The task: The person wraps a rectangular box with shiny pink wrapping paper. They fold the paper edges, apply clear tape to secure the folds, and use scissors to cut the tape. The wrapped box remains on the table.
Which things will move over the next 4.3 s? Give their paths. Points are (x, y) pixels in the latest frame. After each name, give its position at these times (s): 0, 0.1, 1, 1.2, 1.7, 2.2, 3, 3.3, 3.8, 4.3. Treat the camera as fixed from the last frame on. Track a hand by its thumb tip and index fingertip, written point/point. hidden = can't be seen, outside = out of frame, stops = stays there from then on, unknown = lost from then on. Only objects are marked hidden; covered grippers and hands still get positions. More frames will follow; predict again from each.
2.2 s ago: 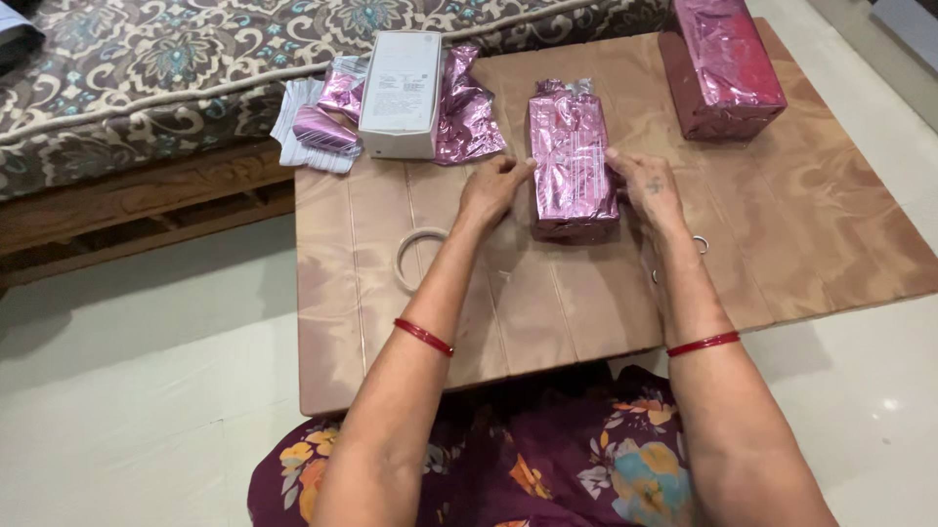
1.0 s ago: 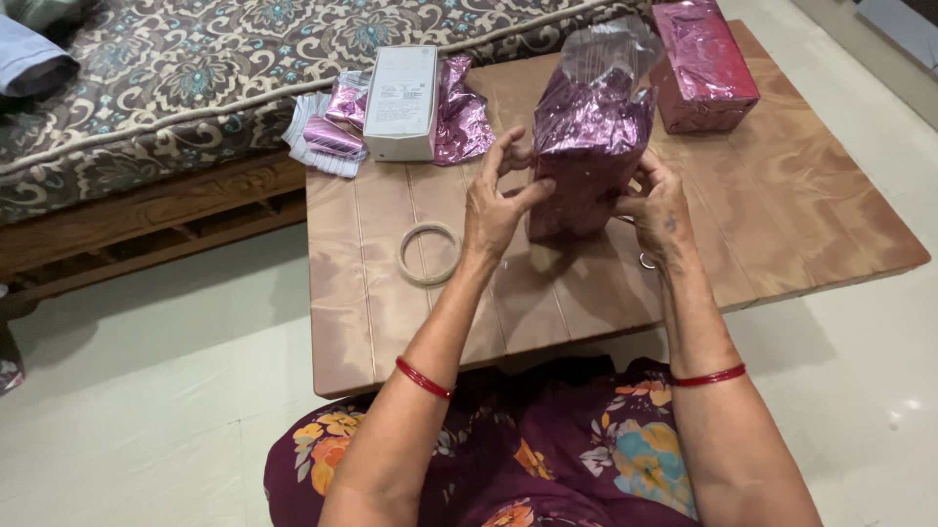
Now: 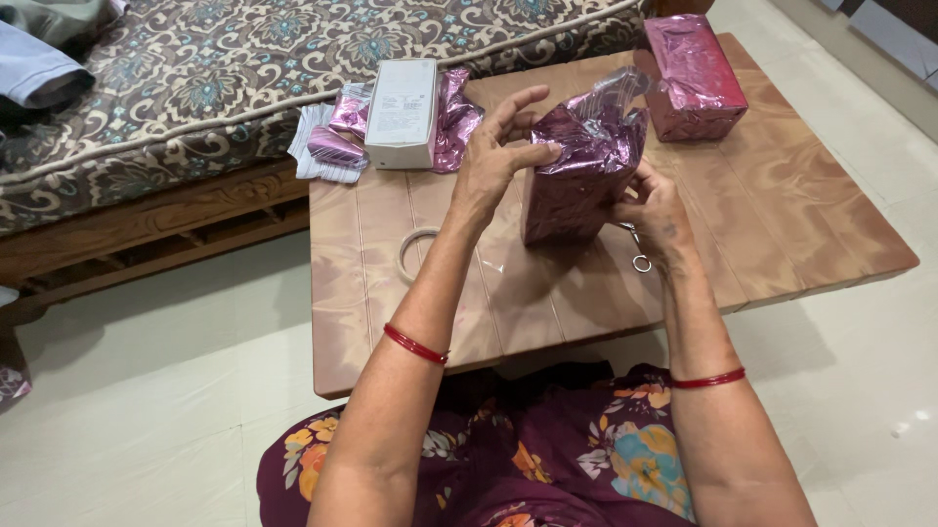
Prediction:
box wrapped in shiny pink paper: (580, 168) (580, 168) (570, 180) stops
left hand: (556, 154)/(543, 91) (554, 156)/(547, 96) (552, 154)/(554, 119) (552, 156)/(557, 121) (549, 161)/(560, 128) (570, 183)/(564, 131) (569, 156)/(570, 129) (571, 157)/(571, 133) (572, 153)/(568, 126) (571, 150)/(561, 132)
right hand: (600, 208)/(599, 162) (627, 193)/(624, 136) (620, 139)/(615, 129) (609, 143)/(625, 120) (609, 148)/(606, 114) (602, 145)/(602, 122) (644, 150)/(610, 117) (618, 152)/(610, 124) (609, 137)/(606, 121) (619, 154)/(592, 130)

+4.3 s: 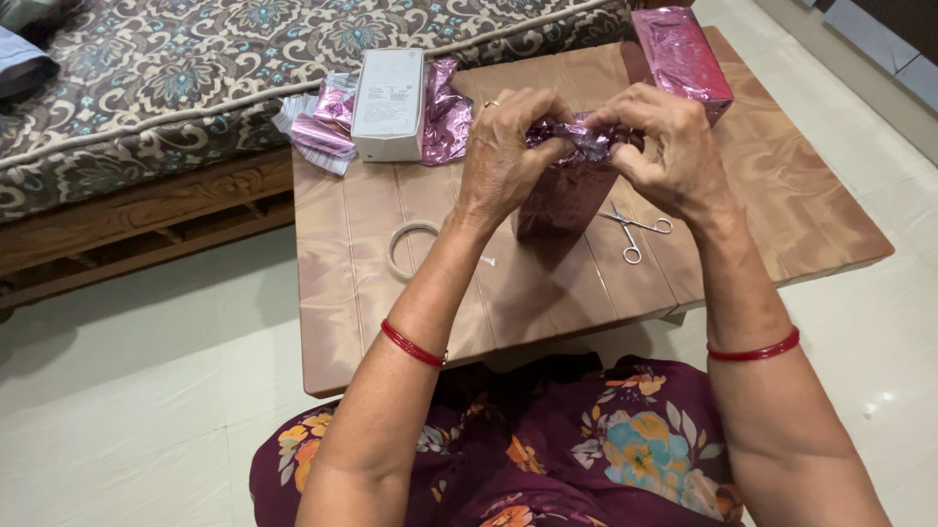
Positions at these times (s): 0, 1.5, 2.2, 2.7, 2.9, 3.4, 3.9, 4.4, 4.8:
box wrapped in shiny pink paper: (570, 176) (567, 178) (569, 179) (582, 177) (587, 174) stops
left hand: (571, 143)/(562, 125) (562, 127)/(572, 116) (559, 133)/(567, 126) (566, 163)/(571, 148) (570, 168)/(576, 144) (569, 169)/(576, 144) (588, 160)/(600, 116) (581, 153)/(589, 138) (581, 151)/(590, 133)
right hand: (620, 146)/(593, 122) (602, 134)/(591, 120) (601, 133)/(600, 125) (662, 125)/(629, 92) (642, 122)/(632, 102) (601, 155)/(599, 117) (602, 126)/(618, 125) (661, 123)/(649, 92) (644, 135)/(625, 109)

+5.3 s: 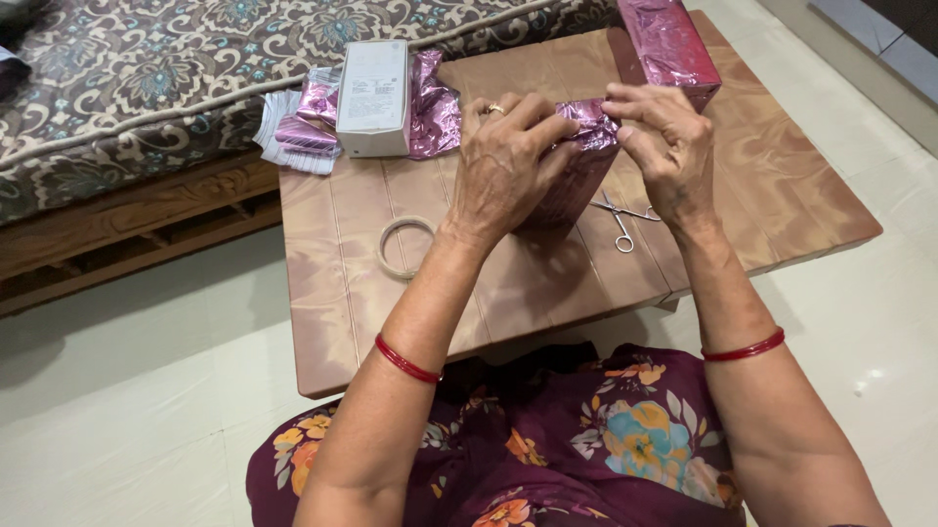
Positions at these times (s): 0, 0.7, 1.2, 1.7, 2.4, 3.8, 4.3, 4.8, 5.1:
left hand: (576, 147)/(571, 128) (572, 94)/(566, 89) (590, 102)/(570, 82) (578, 74)/(572, 85) (588, 82)/(583, 84) (579, 152)/(570, 71) (564, 144)/(572, 85) (560, 143)/(561, 123) (554, 142)/(559, 125)
right hand: (624, 135)/(610, 106) (611, 135)/(629, 83) (603, 150)/(612, 98) (619, 125)/(616, 108) (608, 129)/(602, 112) (612, 121)/(608, 111) (605, 113)/(618, 110) (617, 123)/(614, 109) (611, 133)/(613, 120)

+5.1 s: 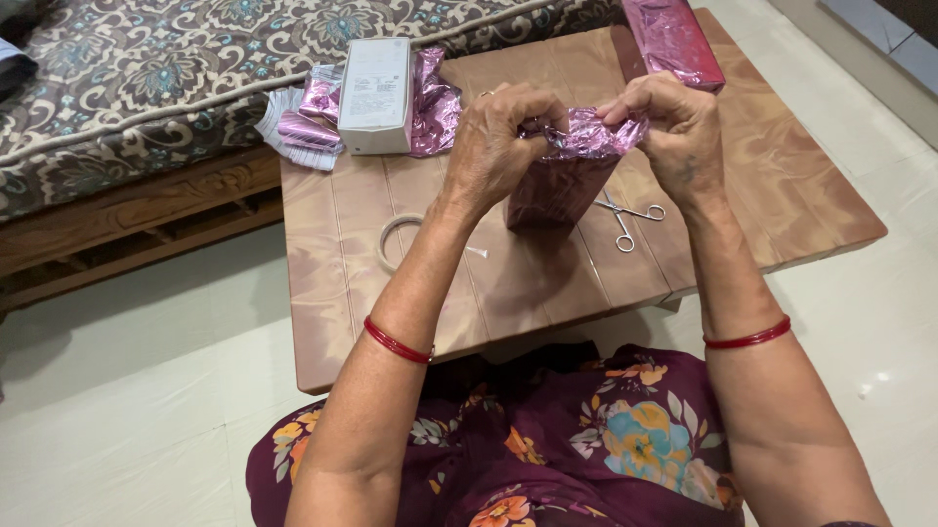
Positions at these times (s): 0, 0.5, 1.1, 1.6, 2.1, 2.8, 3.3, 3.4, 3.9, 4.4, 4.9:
left hand: (553, 139)/(558, 122) (543, 134)/(553, 131) (558, 134)/(558, 107) (568, 132)/(557, 112) (563, 122)/(558, 109) (559, 121)/(554, 114) (555, 119)/(555, 112) (553, 118)/(555, 111) (559, 114)/(552, 115) (555, 127)/(557, 117) (537, 147)/(555, 129)
right hand: (611, 131)/(613, 117) (612, 142)/(608, 124) (592, 142)/(592, 104) (598, 118)/(609, 110) (593, 113)/(605, 112) (601, 127)/(596, 112) (599, 111)/(602, 111) (599, 115)/(603, 113) (600, 118)/(598, 113) (583, 149)/(578, 122) (584, 156)/(581, 125)

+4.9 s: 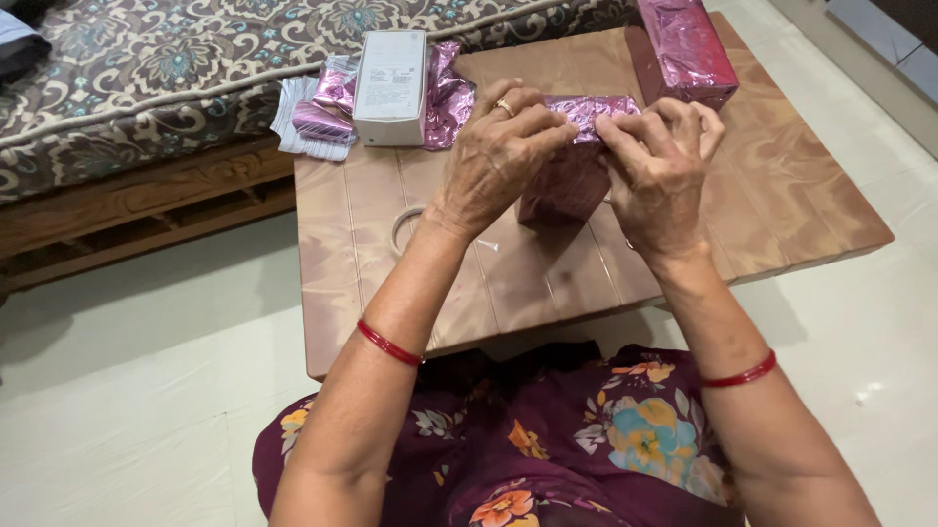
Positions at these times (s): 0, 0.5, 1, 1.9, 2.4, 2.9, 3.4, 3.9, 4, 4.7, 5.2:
roll of clear tape: (413, 234) (413, 234) (413, 234) (413, 234) (413, 234) (413, 234) (413, 234) (413, 234) (413, 234) (454, 249) (487, 261)
right hand: (601, 154)/(599, 122) (596, 152)/(595, 123) (604, 147)/(597, 121) (606, 146)/(598, 118) (518, 245)/(508, 234) (500, 245)/(498, 240) (503, 251)/(496, 244) (498, 237)/(497, 233) (497, 234)/(495, 226) (533, 212)/(519, 227) (545, 208)/(540, 216)

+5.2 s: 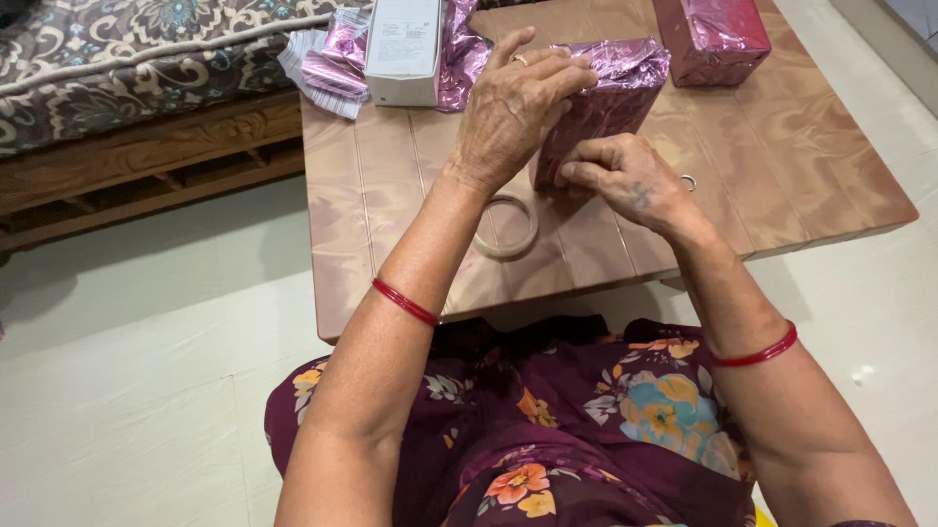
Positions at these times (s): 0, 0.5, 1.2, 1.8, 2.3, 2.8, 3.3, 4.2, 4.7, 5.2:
roll of clear tape: (504, 225) (503, 226) (559, 209) (729, 77) outside outside (595, 1) (610, 128) (587, 125) (648, 156)
left hand: (569, 95)/(589, 79) (568, 91)/(588, 77) (571, 97)/(588, 78) (549, 112)/(581, 82) (567, 95)/(582, 88) (590, 90)/(598, 80) (591, 79)/(586, 86) stops
right hand: (567, 171)/(561, 180) (560, 222)/(538, 209) (587, 209)/(574, 194) (723, 68)/(721, 44) outside/(622, 2) (644, 4)/outside (595, 48)/(600, 24) (600, 62)/(602, 44) (605, 106)/(621, 73) (676, 122)/(645, 94)

